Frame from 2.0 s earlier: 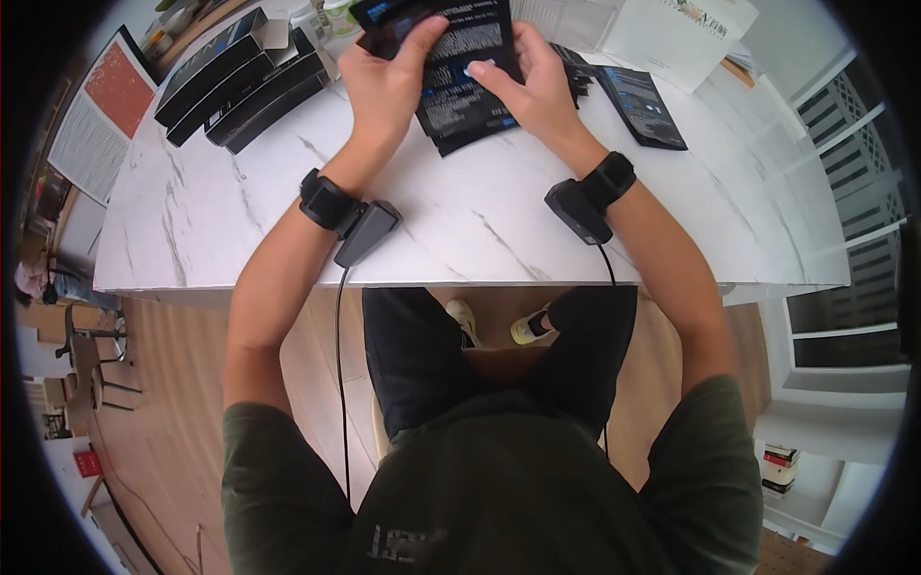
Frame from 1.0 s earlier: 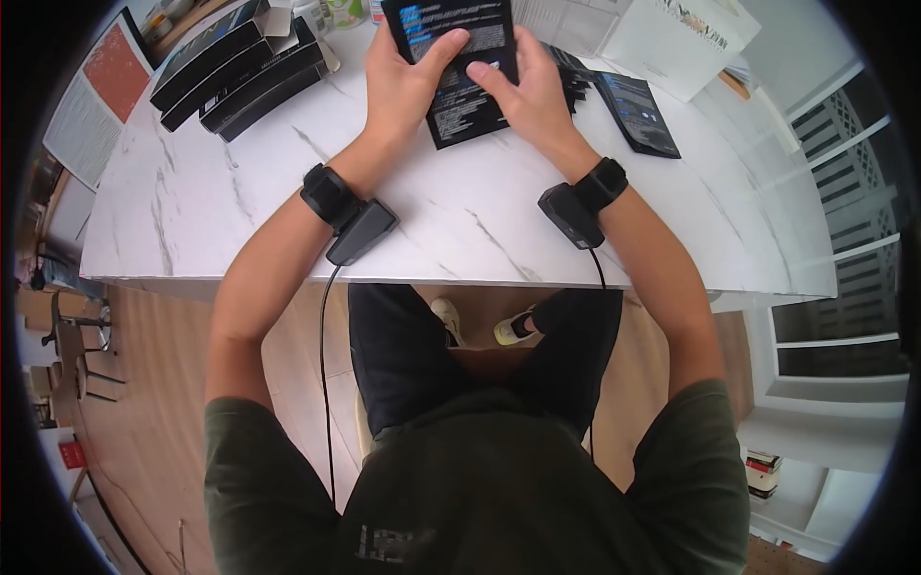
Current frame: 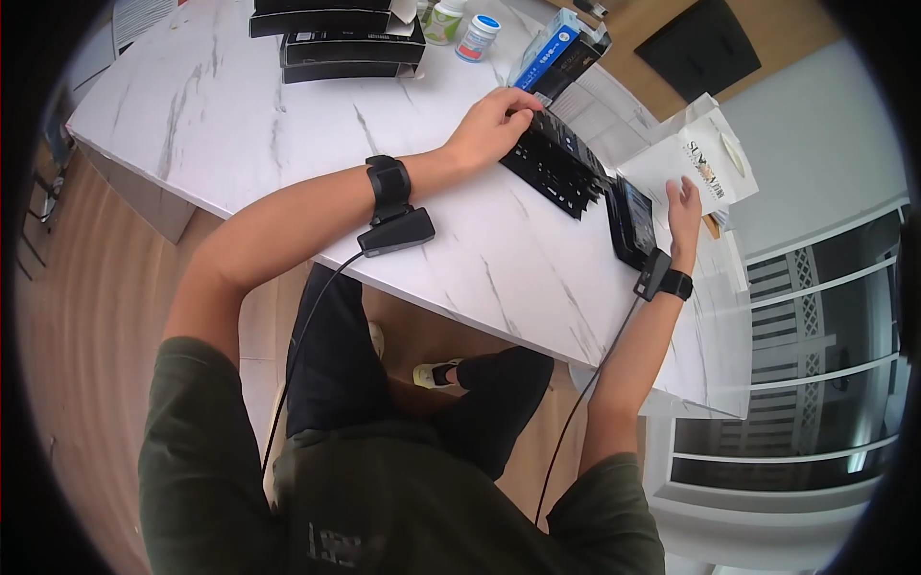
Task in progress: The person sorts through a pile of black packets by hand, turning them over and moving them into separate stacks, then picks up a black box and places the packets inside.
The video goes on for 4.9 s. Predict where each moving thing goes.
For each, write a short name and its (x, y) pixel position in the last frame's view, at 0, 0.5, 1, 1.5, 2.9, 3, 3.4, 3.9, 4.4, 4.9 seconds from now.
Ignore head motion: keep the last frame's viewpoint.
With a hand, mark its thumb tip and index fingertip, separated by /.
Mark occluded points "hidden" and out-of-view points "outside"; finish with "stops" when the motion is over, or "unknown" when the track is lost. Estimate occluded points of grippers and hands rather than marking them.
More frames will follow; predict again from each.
stack of black packets: (568, 141) (553, 131) (564, 139) (571, 132) (617, 128) (619, 127) (608, 138) (569, 156) (547, 133) (586, 135)
left hand: (529, 115)/(537, 106) (529, 150)/(525, 118) (530, 165)/(533, 135) (529, 168)/(538, 140) (554, 122)/(554, 93) (558, 138)/(559, 125) (566, 151)/(564, 134) (567, 162)/(560, 139) (552, 134)/(548, 133) (550, 122)/(573, 139)
right hand: (664, 182)/(679, 176) (583, 150)/(600, 143) (609, 144)/(600, 142) (608, 142)/(610, 143) (634, 140)/(652, 122) (636, 140)/(659, 121) (628, 139)/(666, 127) (609, 144)/(641, 122) (546, 147)/(556, 128) (597, 136)/(587, 127)

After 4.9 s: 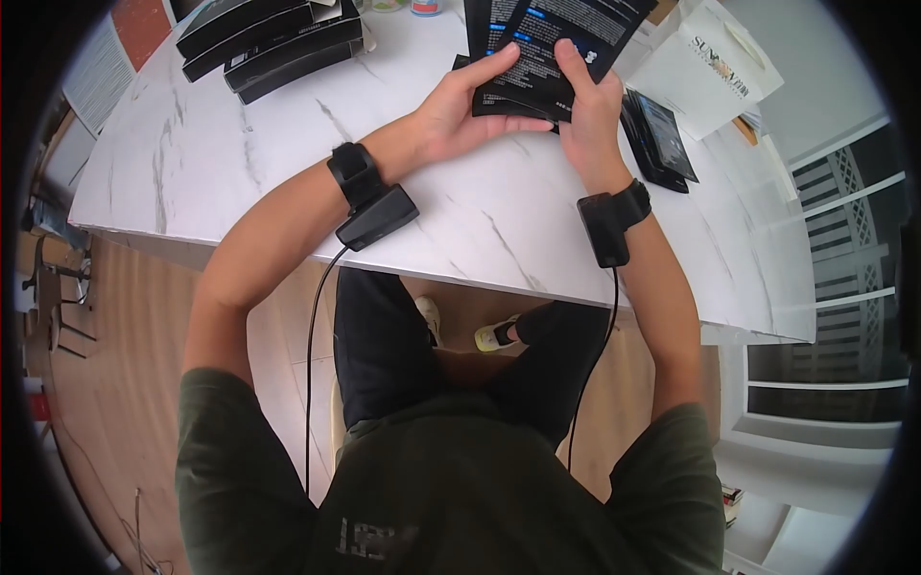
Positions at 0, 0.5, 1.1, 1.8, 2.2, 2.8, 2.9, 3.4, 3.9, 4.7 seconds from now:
stack of black packets: (547, 46) (514, 51) (508, 54) (535, 59) (517, 65) (530, 55) (506, 52) (528, 68) (520, 63) (533, 53)
left hand: (506, 46)/(545, 58) (492, 38)/(518, 49) (489, 33)/(499, 33) (482, 28)/(484, 24) (492, 34)/(489, 24) (474, 22)/(478, 23) (477, 26)/(477, 26) (465, 19)/(484, 26) (486, 40)/(487, 40) (468, 19)/(497, 41)
right hand: (567, 45)/(556, 40) (601, 48)/(588, 44) (629, 44)/(621, 43) (622, 46)/(617, 43) (543, 55)/(537, 47) (607, 45)/(609, 40) (631, 41)/(633, 34) (557, 58)/(563, 52) (560, 57)/(549, 50) (601, 38)/(581, 29)

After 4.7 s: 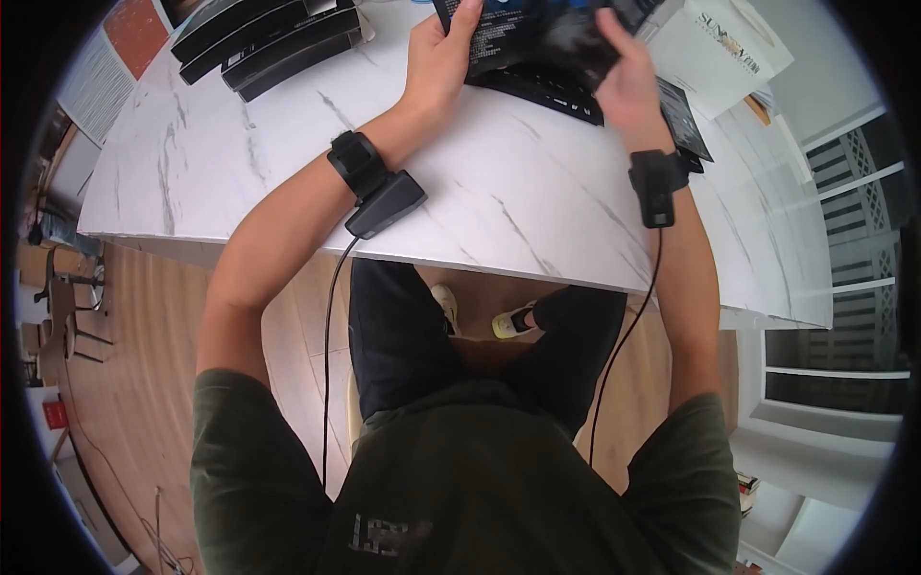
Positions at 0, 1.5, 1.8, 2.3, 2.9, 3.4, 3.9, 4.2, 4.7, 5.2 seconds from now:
stack of black packets: (535, 32) (546, 33) (535, 32) (526, 44) (506, 34) (516, 41) (525, 31) (540, 28) (549, 20) (545, 5)
left hand: outside/(498, 22) (498, 14)/(521, 17) (497, 26)/(507, 19) (492, 13)/(497, 11) outside/(468, 0) outside/(482, 5) (484, 9)/(491, 10) outside/(489, 1) (486, 7)/(499, 16) (541, 65)/(530, 56)
right hand: (605, 13)/(584, 6) (601, 24)/(613, 18) (587, 24)/(589, 18) (554, 35)/(556, 28) (619, 18)/(614, 10) (544, 39)/(545, 38) (571, 28)/(564, 26) (570, 22)/(582, 13) (607, 15)/(611, 19) (575, 29)/(581, 11)

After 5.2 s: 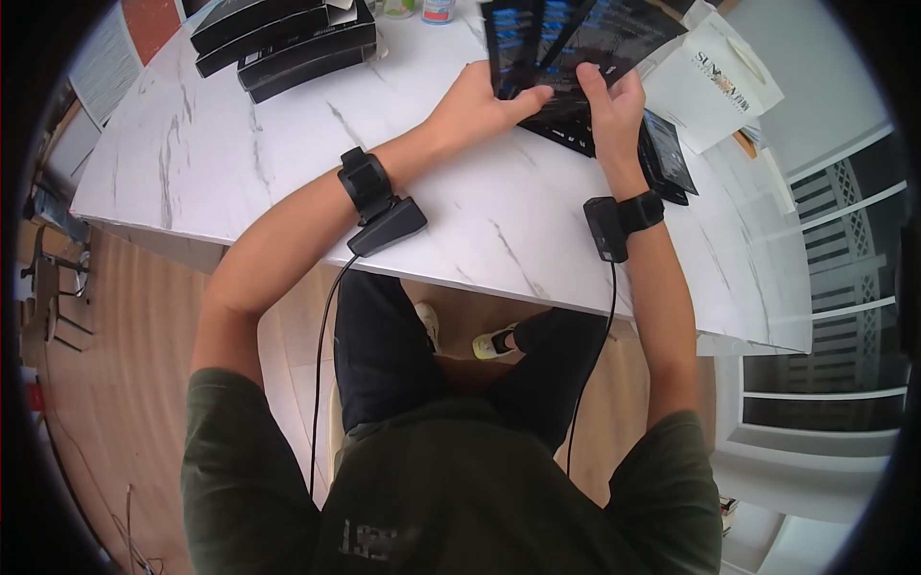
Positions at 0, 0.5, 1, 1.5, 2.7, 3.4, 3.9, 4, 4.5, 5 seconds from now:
stack of black packets: (568, 49) (537, 75) (531, 89) (624, 22) (659, 149) stops
stack of black packets: hidden hidden hidden (552, 79) (543, 70) (555, 45) (589, 56) (594, 61) (576, 66) (551, 47)
left hand: (549, 98)/(538, 88) (546, 98)/(539, 72) (540, 78)/(525, 51) (510, 50)/(505, 31) (519, 97)/(519, 74) (519, 101)/(523, 83) (542, 76)/(543, 64) (549, 82)/(567, 91) (555, 121)/(575, 119) (536, 66)/(549, 71)
right hand: (585, 67)/(590, 49) (577, 70)/(575, 54) (563, 78)/(556, 56) (655, 55)/(662, 40) (578, 90)/(599, 88) (586, 59)/(581, 51) (627, 49)/(620, 37) (628, 51)/(627, 41) (610, 52)/(613, 42) (560, 64)/(565, 53)

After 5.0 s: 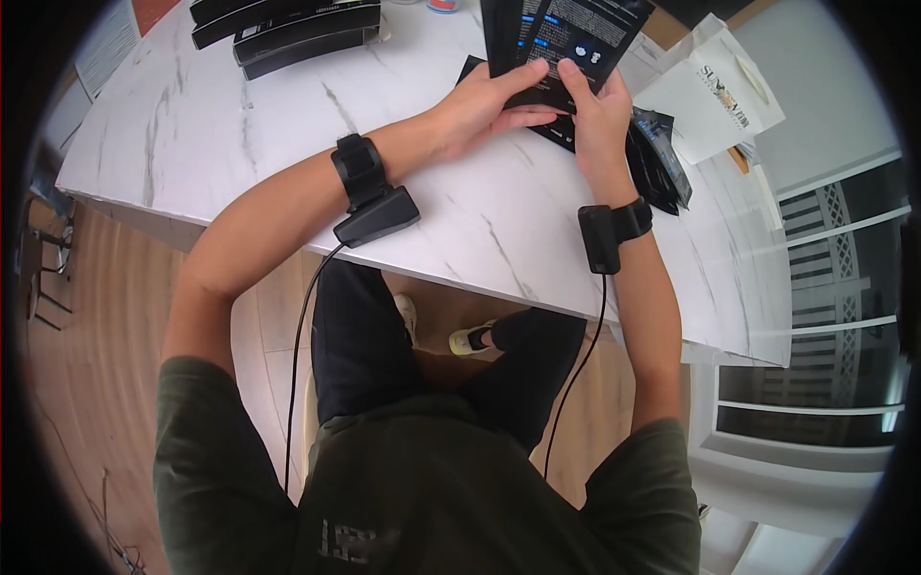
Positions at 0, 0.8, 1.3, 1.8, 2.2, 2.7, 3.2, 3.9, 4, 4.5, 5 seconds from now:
stack of black packets: (558, 46) (533, 53) (549, 50) (542, 41) (540, 51) (537, 49) (513, 37) (545, 46) (552, 46) (544, 48) (560, 45)
left hand: (542, 63)/(554, 70) (515, 42)/(526, 47) (516, 40)/(518, 45) (518, 50)/(514, 48) (519, 44)/(522, 49) (524, 42)/(521, 46) (500, 30)/(506, 40) (508, 36)/(522, 51) (505, 32)/(521, 50) (512, 39)/(517, 48) (505, 33)/(525, 51)
right hand: (567, 64)/(572, 53) (550, 69)/(546, 56) (585, 63)/(584, 57) (580, 64)/(583, 54) (564, 69)/(567, 58) (566, 68)/(563, 56) (620, 61)/(620, 50) (570, 68)/(575, 54) (579, 67)/(584, 54) (571, 67)/(580, 53) (605, 65)/(611, 51)

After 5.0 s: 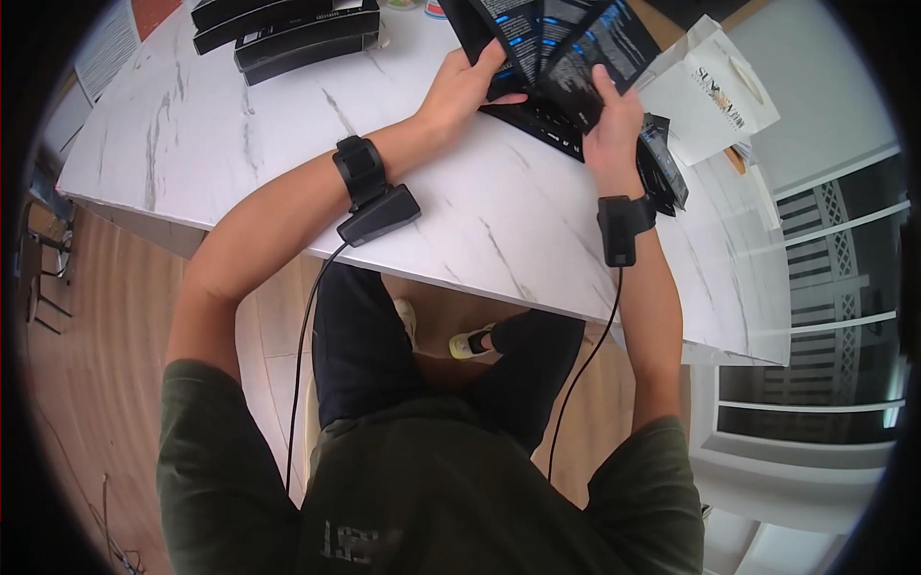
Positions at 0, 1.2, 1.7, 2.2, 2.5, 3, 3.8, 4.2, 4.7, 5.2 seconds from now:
stack of black packets: (557, 50) (564, 60) (565, 62) (627, 57) (582, 57) (551, 94) (514, 71) (517, 79) (513, 79) (514, 93)
single black packet: hidden hidden hidden (572, 100) (572, 100) (572, 100) (572, 100) (573, 91) (584, 78) (521, 70)
left hand: (503, 39)/(522, 56) (486, 22)/(534, 40) (502, 30)/(542, 42) (483, 28)/(489, 29) (497, 36)/(501, 33) (545, 81)/(536, 59) (523, 60)/(513, 48) (526, 83)/(527, 72) (519, 72)/(523, 68) (500, 47)/(519, 60)
right hand: (601, 69)/(607, 55) (595, 66)/(595, 55) (584, 68)/(577, 61) (639, 66)/(642, 56) (617, 61)/(612, 50) (579, 66)/(581, 54) (547, 112)/(560, 80) (582, 97)/(583, 87) (597, 78)/(595, 76) (539, 88)/(560, 40)

